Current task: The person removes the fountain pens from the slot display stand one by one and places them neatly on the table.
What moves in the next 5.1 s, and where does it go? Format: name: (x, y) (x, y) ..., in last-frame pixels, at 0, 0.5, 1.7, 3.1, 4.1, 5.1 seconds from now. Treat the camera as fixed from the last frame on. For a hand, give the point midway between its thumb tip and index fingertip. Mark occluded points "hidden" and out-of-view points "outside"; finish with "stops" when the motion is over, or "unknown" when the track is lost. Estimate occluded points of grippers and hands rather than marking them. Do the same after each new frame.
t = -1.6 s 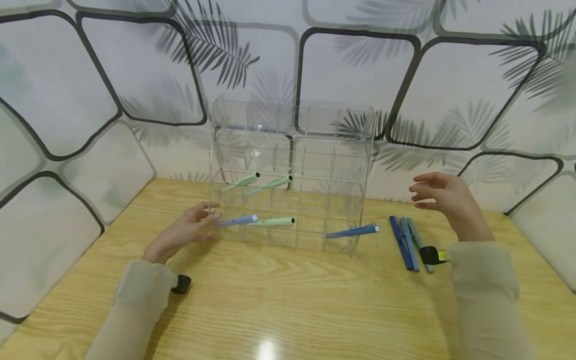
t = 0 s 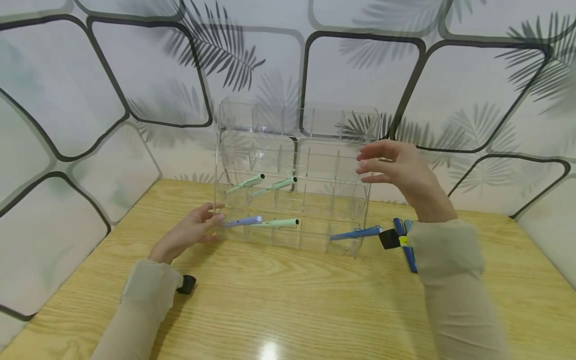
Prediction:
mint green fountain pen: (275, 187) (275, 187) (275, 187) (302, 175) (319, 181) (368, 183)
right hand: (358, 158) (331, 164) (289, 181) (316, 171) (338, 177) (391, 180)

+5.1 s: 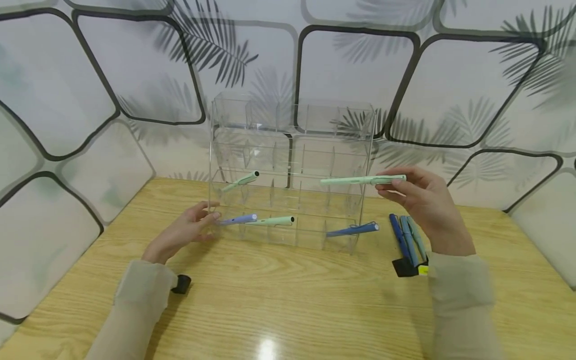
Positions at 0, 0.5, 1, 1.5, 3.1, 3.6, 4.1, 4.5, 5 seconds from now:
mint green fountain pen: (364, 180) (397, 186) (429, 195) (436, 202) (432, 234) (429, 239) (426, 244) stops
right hand: (386, 176) (421, 180) (451, 182) (455, 181) (426, 209) unknown

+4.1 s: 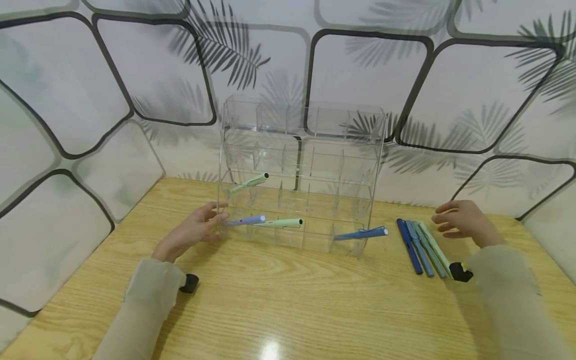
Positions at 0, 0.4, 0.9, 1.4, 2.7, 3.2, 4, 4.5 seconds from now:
mint green fountain pen: (250, 183) (250, 183) (250, 183) (250, 183) (250, 183) (250, 183) (248, 181) (259, 174)
right hand: (433, 215) (433, 183) (410, 160) (371, 152) (293, 176) (271, 179) (247, 178) (261, 170)

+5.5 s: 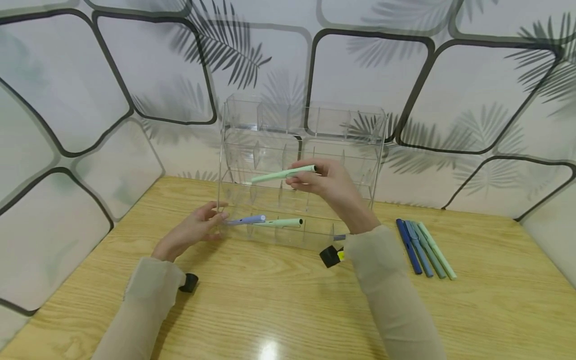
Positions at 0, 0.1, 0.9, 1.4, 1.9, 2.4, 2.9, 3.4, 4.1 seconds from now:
mint green fountain pen: (282, 175) (287, 175) (308, 182) (323, 178) (350, 183) (378, 190) (421, 191) (448, 196) (470, 217)
right hand: (293, 170) (296, 171) (320, 179) (335, 176) (363, 181) (391, 189) (439, 192) (466, 192) (473, 192)

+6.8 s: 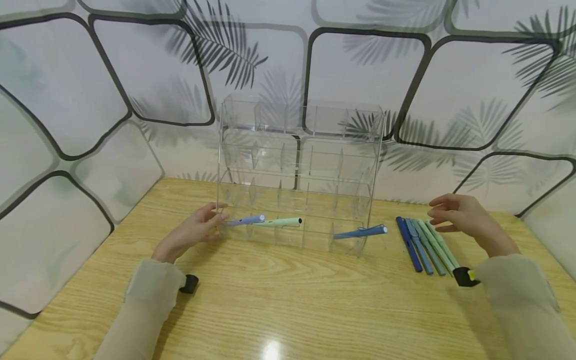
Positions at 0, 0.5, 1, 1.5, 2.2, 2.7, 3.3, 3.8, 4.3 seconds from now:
blue fountain pen: (361, 233) (361, 233) (361, 233) (361, 233) (361, 233) (360, 232) (377, 216) (405, 208) (428, 218)
right hand: (428, 208) (413, 209) (398, 217) (385, 223) (371, 228) (366, 229) (390, 210) (421, 192) (433, 192)

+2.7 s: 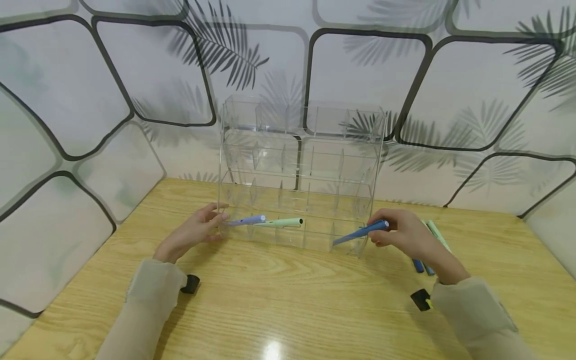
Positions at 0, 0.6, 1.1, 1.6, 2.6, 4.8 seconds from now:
blue fountain pen: (361, 233) (378, 217) (406, 209) (429, 218) (453, 217) hidden
right hand: (366, 229) (390, 211) (422, 192) (434, 192) (446, 193) unknown

